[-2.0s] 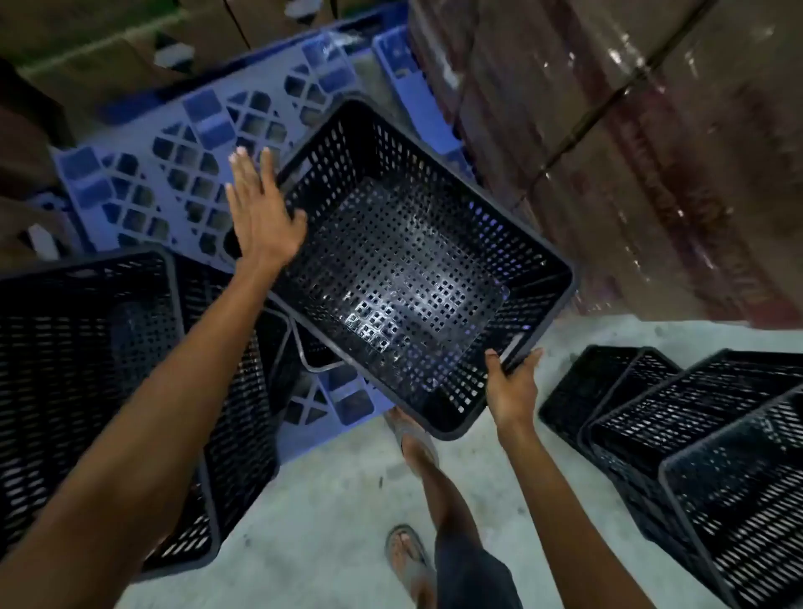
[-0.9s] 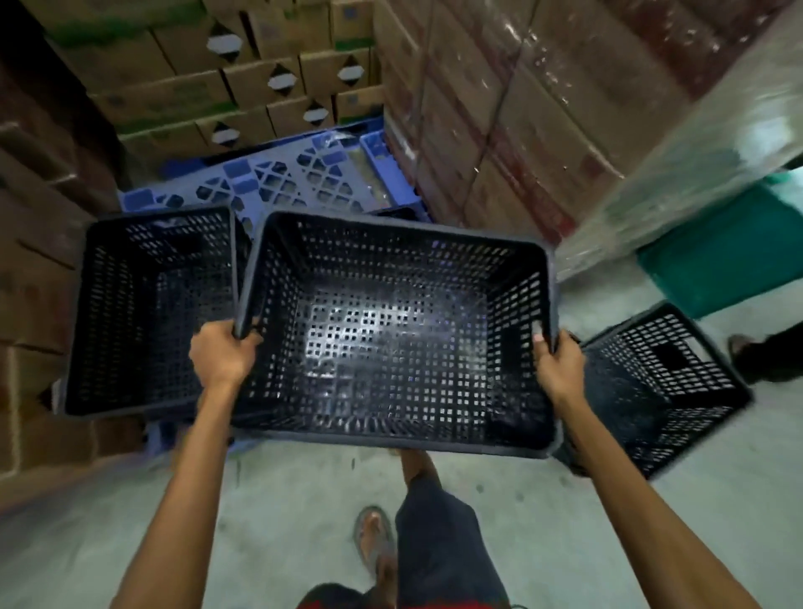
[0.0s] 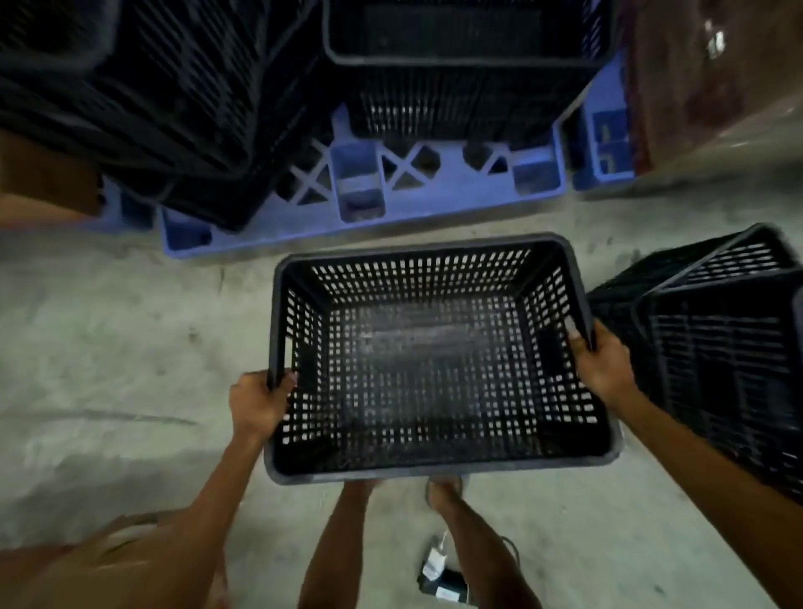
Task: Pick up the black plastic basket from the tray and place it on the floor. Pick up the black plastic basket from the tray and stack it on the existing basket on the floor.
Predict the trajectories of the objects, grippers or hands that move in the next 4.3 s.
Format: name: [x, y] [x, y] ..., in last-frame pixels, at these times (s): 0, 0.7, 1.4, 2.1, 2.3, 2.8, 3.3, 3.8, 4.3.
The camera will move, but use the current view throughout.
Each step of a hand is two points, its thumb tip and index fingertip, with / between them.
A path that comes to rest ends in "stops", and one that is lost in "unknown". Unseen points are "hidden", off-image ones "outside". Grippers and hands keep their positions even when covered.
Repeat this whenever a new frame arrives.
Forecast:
black plastic basket: [433, 364] [432, 322] [430, 335] stops
black plastic basket: [470, 57] [470, 57] [470, 57] [470, 57] [470, 57] [469, 89] [507, 126] [464, 324] [460, 356]
left hand: [293, 375]/[288, 383] [350, 342]/[343, 358] [384, 193]/[347, 146] outside outside outside outside [284, 304]/[255, 274] [303, 361]/[289, 357]
right hand: [575, 330]/[577, 325] [549, 297]/[557, 291] [631, 185]/[680, 118] outside outside outside outside outside [691, 346]/[700, 355]

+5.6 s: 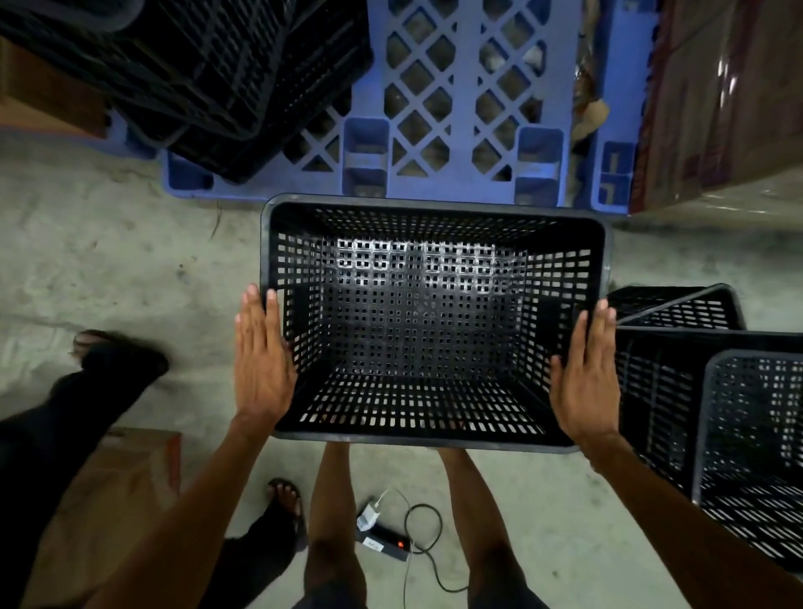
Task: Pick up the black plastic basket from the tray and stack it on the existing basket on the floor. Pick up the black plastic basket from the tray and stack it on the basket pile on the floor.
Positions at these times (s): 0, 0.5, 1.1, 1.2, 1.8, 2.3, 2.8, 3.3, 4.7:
black plastic basket: [429, 324] [433, 326] [460, 314] stops
black plastic basket: [151, 50] [151, 50] [151, 50] [151, 50] [151, 50] [151, 50] outside outside [457, 399]
left hand: [278, 342]/[258, 296] [289, 360]/[278, 296] outside outside outside outside [51, 27]/[67, 43] outside [139, 397]/[133, 388]
right hand: [559, 353]/[591, 315] [548, 369]/[578, 320] [111, 347]/[202, 237] outside/[27, 172] outside outside outside outside outside

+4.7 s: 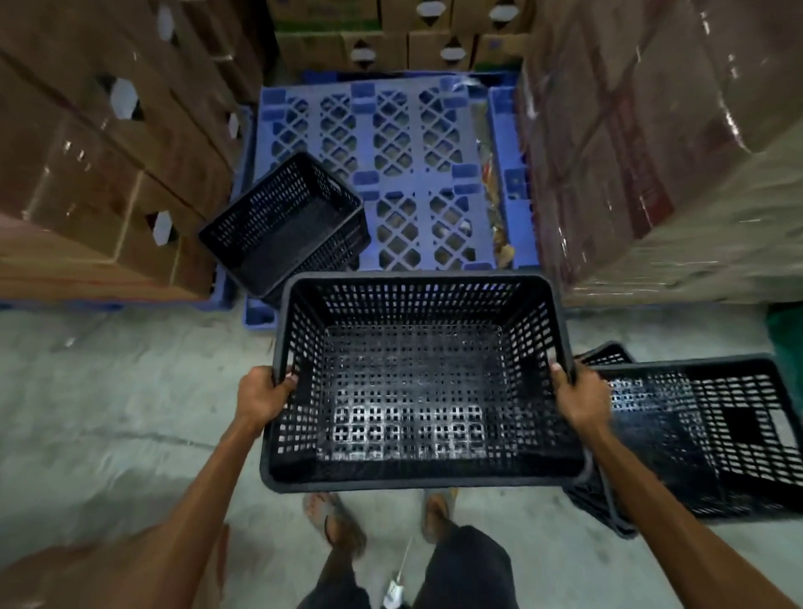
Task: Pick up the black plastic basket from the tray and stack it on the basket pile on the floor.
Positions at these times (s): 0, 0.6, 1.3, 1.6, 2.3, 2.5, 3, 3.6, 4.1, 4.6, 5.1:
black plastic basket: [286, 229] [286, 229] [286, 229] [286, 229] [286, 229] [286, 229] [286, 229] [286, 229] [274, 213] [242, 171] outside
left hand: [295, 377]/[287, 380] [298, 355]/[288, 383] [301, 362]/[275, 329] [294, 378]/[290, 337] [292, 381]/[281, 338] [212, 392]/[205, 348] [78, 329]/[82, 312] [219, 260]/[207, 264] [237, 274]/[236, 281] [183, 230]/[184, 229] outside
right hand: [556, 363]/[563, 373] [550, 350]/[557, 361] [532, 368]/[553, 330] [544, 375]/[549, 329] [474, 359]/[504, 327] [335, 352]/[365, 318] [170, 273]/[186, 232] [291, 198]/[299, 174] [330, 177]/[339, 178] [324, 144]/[334, 156] outside

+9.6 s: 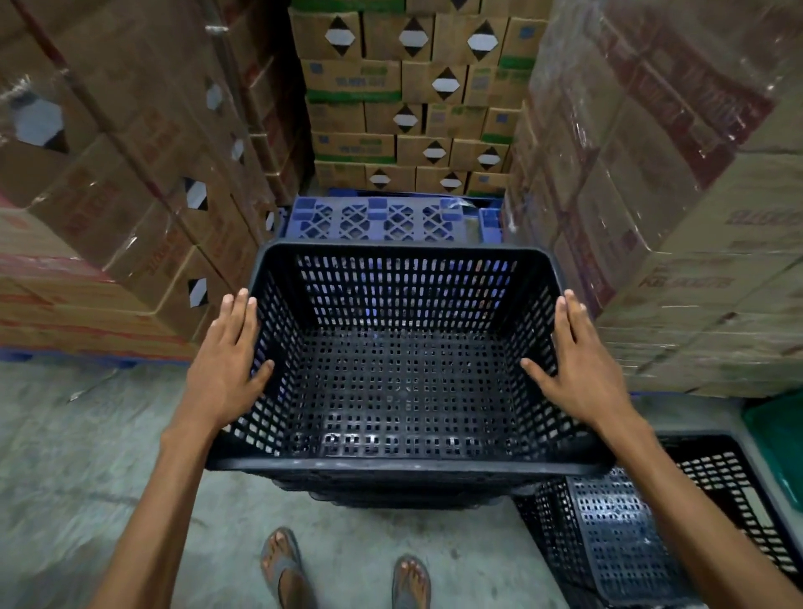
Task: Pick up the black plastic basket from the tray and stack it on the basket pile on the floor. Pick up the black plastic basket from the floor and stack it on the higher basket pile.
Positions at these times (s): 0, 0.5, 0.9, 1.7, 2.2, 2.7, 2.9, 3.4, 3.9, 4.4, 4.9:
black plastic basket: [652, 525] [652, 525] [652, 525] [652, 525] [652, 525] [652, 525] [652, 525] [652, 525] [652, 525] [652, 525] [657, 509]
left hand: [268, 359]/[246, 300] [275, 360]/[248, 301] [272, 361]/[253, 306] [250, 359]/[280, 322] [273, 368]/[259, 310] [279, 374]/[262, 311] [282, 371]/[264, 308] [289, 362]/[282, 308] [692, 578]/[707, 537] [643, 588]/[629, 548] [582, 525]/[557, 511]
right hand: [525, 356]/[567, 297] [530, 361]/[563, 300] [547, 400]/[573, 338] [591, 392]/[583, 329] [558, 388]/[568, 325] [550, 380]/[569, 313] [555, 379]/[566, 315] [553, 375]/[572, 316] outside outside [762, 512]/[772, 500]

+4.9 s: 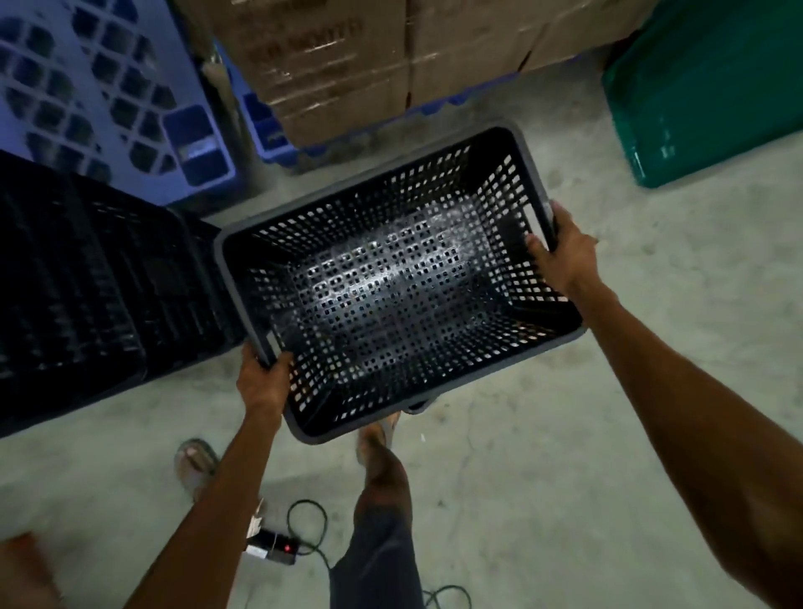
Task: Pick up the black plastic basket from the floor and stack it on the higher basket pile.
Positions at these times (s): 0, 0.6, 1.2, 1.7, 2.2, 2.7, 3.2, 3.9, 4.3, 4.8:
black plastic basket: [401, 283] [436, 322] hidden hidden hidden hidden hidden hidden hidden hidden
left hand: [289, 351]/[263, 341] [151, 355]/[133, 296] unknown
right hand: [534, 236]/[557, 209] [766, 278]/outside unknown

